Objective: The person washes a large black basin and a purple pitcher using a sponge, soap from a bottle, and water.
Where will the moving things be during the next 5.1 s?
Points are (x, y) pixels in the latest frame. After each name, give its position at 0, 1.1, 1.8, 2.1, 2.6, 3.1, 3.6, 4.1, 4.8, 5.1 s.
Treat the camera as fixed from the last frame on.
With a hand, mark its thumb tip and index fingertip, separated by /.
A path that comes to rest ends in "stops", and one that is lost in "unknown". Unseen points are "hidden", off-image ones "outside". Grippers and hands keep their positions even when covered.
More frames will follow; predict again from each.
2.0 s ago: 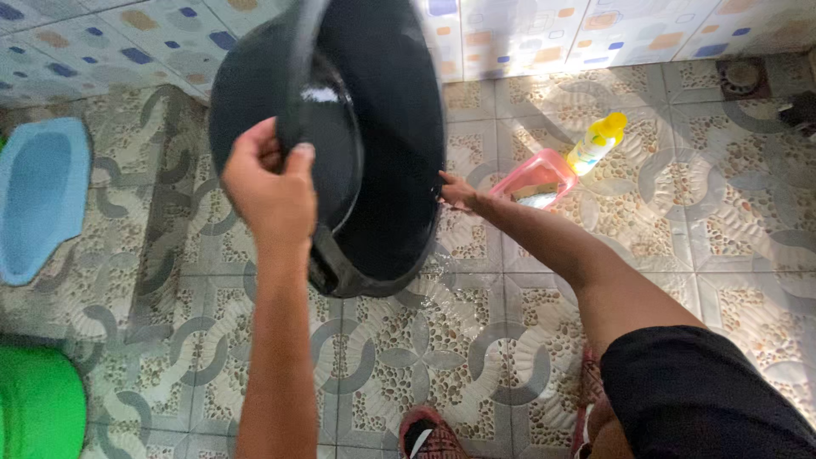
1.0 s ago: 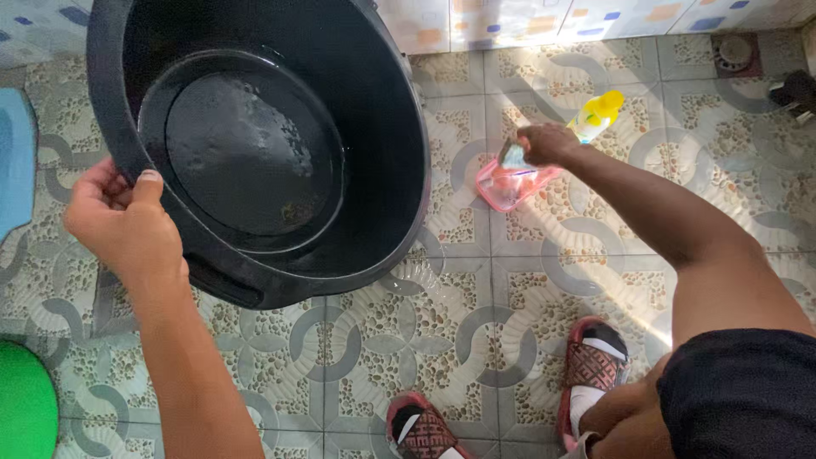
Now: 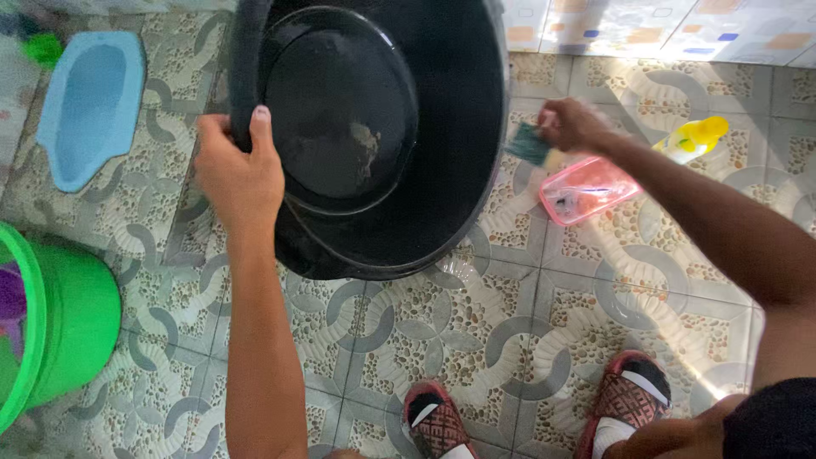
large black basin: (367, 121) (393, 91) (413, 87) (419, 83) (416, 84) (412, 91) (402, 107) (409, 104) (434, 74) (430, 96)
green scouring sponge: (529, 143) (390, 208) (421, 188) (449, 152) (439, 160) (466, 132) (481, 122) (420, 183) (435, 171) (487, 125)
left hand: (262, 111)/(240, 124) (313, 85)/(290, 96) (346, 93)/(313, 95) (358, 92)/(327, 100) (345, 107)/(312, 107) (332, 123)/(300, 118) (306, 161)/(299, 163) (316, 194)/(315, 198) (341, 105)/(308, 83) (326, 166)/(307, 161)
right hand: (540, 132)/(539, 128) (391, 214)/(385, 204) (412, 184)/(424, 191) (435, 142)/(444, 160) (431, 181)/(432, 152) (457, 162)/(450, 136) (457, 155)/(463, 124) (423, 197)/(413, 186) (440, 186)/(432, 171) (477, 153)/(474, 129)

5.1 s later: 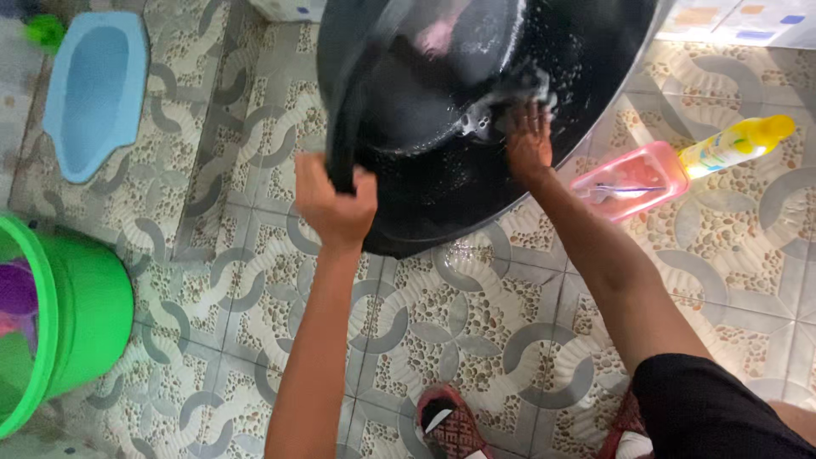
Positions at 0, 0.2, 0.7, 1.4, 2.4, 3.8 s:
large black basin: (478, 92) (473, 111) (457, 119) (455, 109) (455, 110) (382, 145)
green scouring sponge: (520, 108) (441, 194) (458, 204) (438, 201) (467, 184) (458, 166)
left hand: (357, 170)/(337, 166) (357, 219)/(340, 211) (351, 149)/(322, 106) (351, 162)/(331, 121) (385, 218)/(372, 182) (475, 261)/(458, 215)
right hand: (509, 140)/(506, 113) (454, 202)/(447, 178) (467, 217)/(457, 199) (442, 211)/(441, 193) (472, 198)/(469, 180) (468, 182)/(460, 165)

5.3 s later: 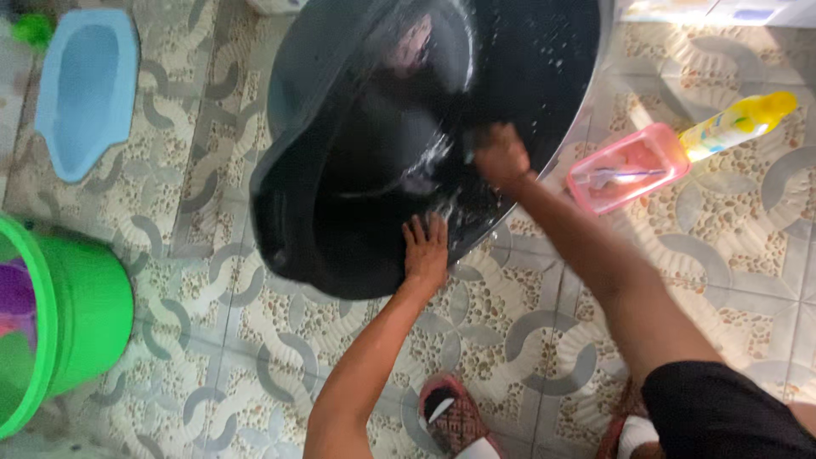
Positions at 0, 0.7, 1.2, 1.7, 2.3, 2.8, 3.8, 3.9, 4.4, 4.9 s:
large black basin: (427, 128) (443, 110) (425, 116) (424, 105) (419, 93) (422, 105) (401, 123) (412, 126) (425, 123) (428, 120)
green scouring sponge: (477, 140) (500, 130) (487, 143) (466, 160) (457, 160) (415, 199) (469, 183) (471, 183) (470, 135) (442, 188)
left hand: (443, 266)/(441, 218) (419, 258)/(421, 227) (441, 244)/(446, 218) (428, 233)/(432, 207) (407, 228)/(412, 203) (419, 244)/(424, 220) (438, 260)/(448, 235) (450, 268)/(459, 239) (390, 273)/(394, 244) (428, 261)/(437, 226)
right hand: (482, 163)/(477, 150) (504, 153)/(508, 133) (500, 167)/(499, 149) (485, 177)/(480, 166) (474, 176)/(474, 161) (439, 208)/(437, 190) (484, 201)/(472, 179) (484, 194)/(478, 182) (480, 153)/(474, 130) (453, 199)/(447, 187)

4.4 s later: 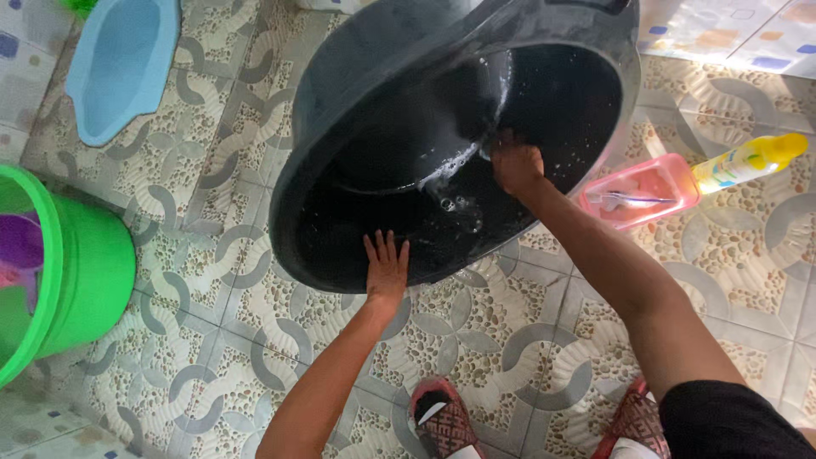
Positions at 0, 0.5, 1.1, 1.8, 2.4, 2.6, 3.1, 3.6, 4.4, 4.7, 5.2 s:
large black basin: (453, 128) (455, 126) (454, 130) (456, 132) (446, 130) (440, 138) (434, 157) stops
green scouring sponge: (493, 144) (460, 191) (472, 209) (498, 191) (475, 210) (494, 196) (501, 172) (454, 209) (497, 166) (493, 215) (477, 198)
left hand: (401, 264)/(408, 237) (438, 258)/(450, 225) (418, 274)/(432, 232) (414, 267)/(423, 237) (433, 281)/(455, 254) (443, 299)/(480, 266) (478, 302)/(482, 258) (428, 243)/(397, 193) (433, 254)/(401, 202) stops
right hand: (500, 162)/(498, 140) (470, 202)/(465, 190) (486, 219)/(488, 208) (510, 209)/(515, 190) (487, 222)/(481, 207) (501, 208)/(501, 197) (517, 178)/(511, 164) (468, 213)/(458, 205) (492, 197)/(499, 175) (505, 227)/(497, 220) (487, 210)/(487, 198)

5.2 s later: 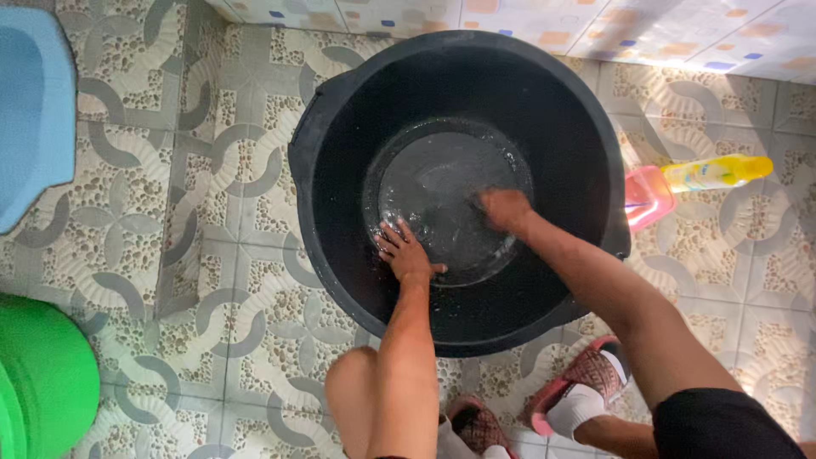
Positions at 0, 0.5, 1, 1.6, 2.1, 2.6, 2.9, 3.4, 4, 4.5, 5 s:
green scouring sponge: (478, 201) (442, 165) (471, 151) (478, 130) (489, 134) (463, 222) (435, 139) (445, 134) (446, 137) (472, 193) (497, 225)
left hand: (445, 269)/(395, 218) (446, 270)/(396, 220) (447, 267)/(398, 219) (450, 268)/(400, 220) (451, 269)/(401, 222) (450, 266)/(403, 218) (454, 269)/(403, 221) (452, 269)/(402, 220) (452, 266)/(401, 219) (449, 263)/(398, 215) (435, 244)/(390, 205)
right hand: (493, 214)/(488, 199) (440, 178)/(439, 175) (469, 159)/(469, 147) (483, 146)/(486, 134) (491, 160)/(491, 152) (470, 235)/(472, 225) (445, 156)/(445, 136) (455, 151)/(460, 137) (457, 155)/(458, 148) (473, 184)/(476, 183) (466, 156)/(461, 143)

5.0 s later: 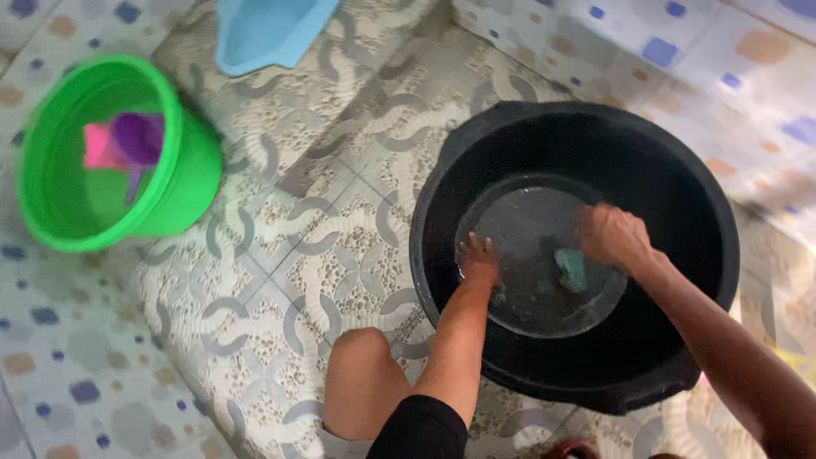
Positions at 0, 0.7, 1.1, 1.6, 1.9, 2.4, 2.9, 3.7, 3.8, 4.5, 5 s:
purple pitcher with handle: (136, 138) (136, 138) (136, 138) (136, 138) (145, 131) (148, 134) (123, 136) (353, 117) (416, 128) (624, 183) (590, 146)
left hand: (502, 287)/(487, 234) (540, 177)/(536, 163) (357, 125)/(338, 107) (158, 151)/(134, 145) (154, 163)/(140, 163) (167, 174)/(163, 170) (132, 158)/(139, 170) (341, 161)/(342, 179) (397, 176)/(396, 193) (586, 237)/(562, 244) (590, 224)/(583, 216)
right hand: (585, 231)/(586, 219) (536, 182)/(537, 156) (358, 129)/(362, 103) (127, 124)/(153, 116) (123, 153)/(140, 147) (143, 141)/(151, 130) (181, 126)/(187, 119) (440, 93)/(431, 97) (502, 105)/(490, 113) (651, 150)/(633, 167) (579, 175)/(562, 177)

